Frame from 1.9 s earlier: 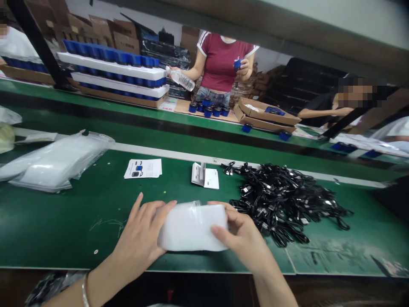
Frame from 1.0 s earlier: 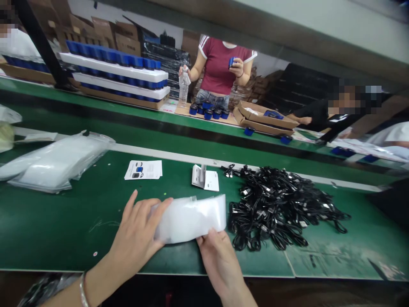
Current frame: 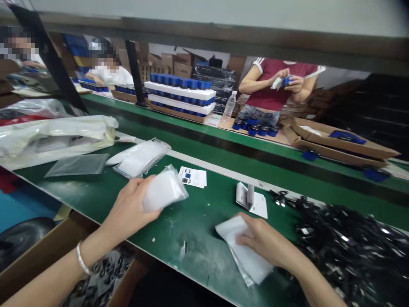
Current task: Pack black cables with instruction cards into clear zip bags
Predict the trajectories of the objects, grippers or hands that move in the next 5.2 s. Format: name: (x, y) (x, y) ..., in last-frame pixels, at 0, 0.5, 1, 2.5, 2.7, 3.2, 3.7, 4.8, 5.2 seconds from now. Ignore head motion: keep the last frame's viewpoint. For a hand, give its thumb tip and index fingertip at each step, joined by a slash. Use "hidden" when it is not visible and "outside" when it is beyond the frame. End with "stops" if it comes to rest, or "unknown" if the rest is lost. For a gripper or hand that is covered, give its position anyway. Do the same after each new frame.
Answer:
thick stack of clear zip bags: (162, 189) (159, 170) (156, 175) stops
thin stack of clear zip bags: (244, 247) (230, 233) (232, 235) (232, 227) stops
clear zip bag: hidden hidden hidden (227, 223) (234, 245) (237, 247) (238, 254) (240, 261) (241, 259)
left hand: (158, 204)/(156, 177) (165, 172)/(165, 158) (223, 261)/(237, 219) (226, 223)/(225, 215) (234, 245)/(235, 243) (235, 250)/(242, 247) (237, 254)/(242, 253) (240, 254)/(237, 261) (243, 262)/(246, 267)
right hand: (241, 238)/(234, 224) (233, 252)/(235, 217) (246, 257)/(232, 239) (233, 229)/(235, 241) (235, 237)/(231, 247) (239, 247)/(235, 253) (241, 255)/(238, 263) (244, 251)/(241, 264) (245, 255)/(241, 266)

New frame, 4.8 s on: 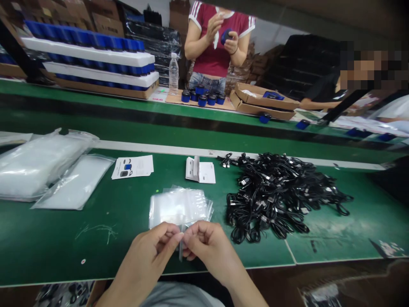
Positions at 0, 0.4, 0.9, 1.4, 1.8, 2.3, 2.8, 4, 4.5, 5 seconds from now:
clear zip bag: (181, 241) (180, 241) (182, 230) (162, 223) (170, 221) (164, 220) (162, 219) (159, 201) (172, 213) (165, 212)
white instruction card: hidden hidden hidden hidden hidden (204, 170) (204, 170) (175, 227) (179, 219) (163, 212)
left hand: (181, 235)/(182, 240) (182, 242)/(189, 243) (180, 235)/(176, 252) (177, 234)/(174, 250) (168, 235)/(163, 252) (168, 230)/(163, 243) (168, 226)/(165, 239) (157, 215)/(157, 223) (175, 236)/(176, 236) (178, 232)/(178, 233)
right hand: (181, 232)/(183, 243) (178, 238)/(181, 247) (187, 238)/(180, 232) (186, 236)/(181, 248) (188, 229)/(187, 242) (198, 161)/(200, 168) (202, 166)/(201, 170) (183, 238)/(173, 238) (188, 243)/(181, 257) (213, 214)/(206, 206)

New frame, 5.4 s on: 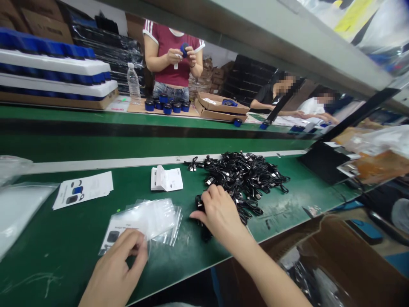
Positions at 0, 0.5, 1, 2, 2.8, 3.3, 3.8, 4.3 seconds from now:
clear zip bag: (123, 237) (123, 236) (122, 239) (127, 234) (138, 248) (137, 278) (137, 288) (138, 279)
white instruction card: (119, 239) (120, 237) (121, 238) (126, 232) (134, 247) (135, 281) (137, 296) (137, 286)
coiled black cable: (201, 209) (195, 209) (186, 210) (152, 252) (141, 247) (136, 273) (137, 291) (140, 280)
left hand: (146, 245)/(144, 251) (146, 244)/(144, 253) (143, 245)/(142, 257) (136, 259)/(140, 262) (152, 273)/(157, 279) (147, 264)/(152, 260) (134, 259)/(140, 264) (128, 258)/(128, 275)
right hand: (194, 211)/(205, 201) (196, 213)/(200, 206) (188, 210)/(189, 212) (156, 273)/(133, 259) (158, 243)/(163, 235) (154, 255)/(149, 245) (159, 250)/(159, 255) (158, 251)/(159, 262)

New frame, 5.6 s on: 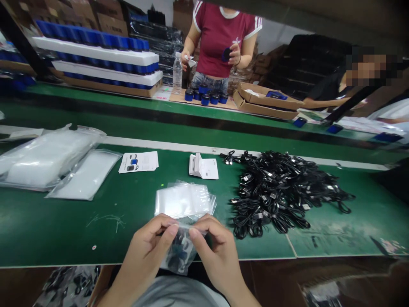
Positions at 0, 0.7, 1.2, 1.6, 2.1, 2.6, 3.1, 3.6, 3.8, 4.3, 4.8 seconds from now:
clear zip bag: (179, 248) (169, 269) hidden hidden hidden hidden hidden hidden hidden hidden hidden
white instruction card: (178, 252) (169, 274) hidden hidden hidden hidden hidden hidden hidden hidden hidden
coiled black cable: (180, 249) (169, 271) hidden hidden hidden hidden hidden hidden hidden hidden hidden
clear zip bag: hidden hidden hidden (175, 210) (180, 209) (175, 223) (175, 227) (174, 221) (172, 210) (165, 209) (167, 203)
left hand: (177, 226)/(178, 235) (164, 247)/(164, 259) unknown
right hand: (193, 229)/(191, 241) (178, 247)/(171, 248) (178, 210)/(180, 191) (180, 217)/(174, 216) (200, 218)/(201, 205) (184, 221)/(187, 228) (175, 227)/(170, 239) (180, 232)/(168, 235) (182, 230)/(175, 226) (182, 225)/(173, 228) (187, 216)/(185, 229)

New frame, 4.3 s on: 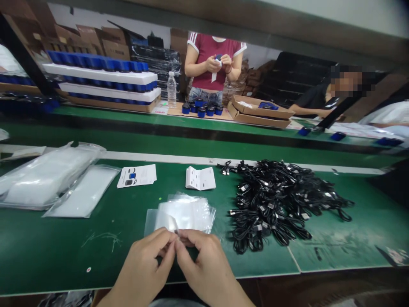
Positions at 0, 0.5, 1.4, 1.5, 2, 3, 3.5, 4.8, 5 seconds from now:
clear zip bag: (162, 224) (164, 218) (147, 227) (147, 226) (146, 228) (140, 202) (165, 211) (172, 235) (177, 230)
white instruction card: hidden hidden hidden (193, 177) (200, 179) (157, 250) (174, 242) (168, 233) (173, 227)
left hand: (174, 240)/(174, 254) (162, 238)/(161, 254) (155, 232)/(146, 251) (156, 233)/(147, 252) (154, 237)/(143, 256) (137, 209)/(142, 218) (161, 227)/(163, 230) (191, 265)/(194, 260) (188, 254)/(188, 251)
right hand: (179, 241)/(170, 245) (184, 232)/(182, 245) (181, 196)/(184, 195) (185, 176)/(191, 175) (194, 174)/(194, 176) (140, 281)/(157, 242) (181, 252)/(170, 253) (181, 242)/(183, 251) (187, 249)/(177, 251)

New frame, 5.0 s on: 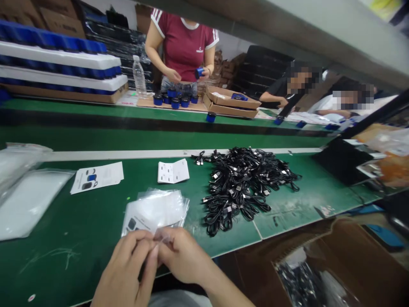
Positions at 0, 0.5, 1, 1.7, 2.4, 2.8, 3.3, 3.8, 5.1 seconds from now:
clear zip bag: (144, 229) (136, 217) (129, 222) (140, 218) (152, 251) (146, 249) (157, 257) (156, 253) (149, 269)
white instruction card: (139, 227) (136, 217) (126, 220) (139, 215) (150, 253) (145, 253) (157, 265) (156, 262) (148, 279)
coiled black cable: hidden (218, 212) (162, 237) (161, 233) (154, 252) (146, 252) (156, 262) (156, 260) (149, 276)
left hand: (155, 251)/(157, 248) (154, 230)/(153, 238) (144, 229)/(147, 234) (151, 239)/(157, 240) (163, 261)/(161, 248) (154, 239)/(147, 252) (144, 243)/(146, 256) (151, 240)/(155, 244) (142, 253)/(148, 261)
right hand: (156, 246)/(145, 251) (226, 209)/(219, 211) (162, 248)/(146, 243) (165, 234)/(158, 233) (161, 244)/(167, 250) (160, 249)/(163, 230) (171, 233)/(174, 245) (161, 245)/(161, 240) (152, 254)/(150, 264)

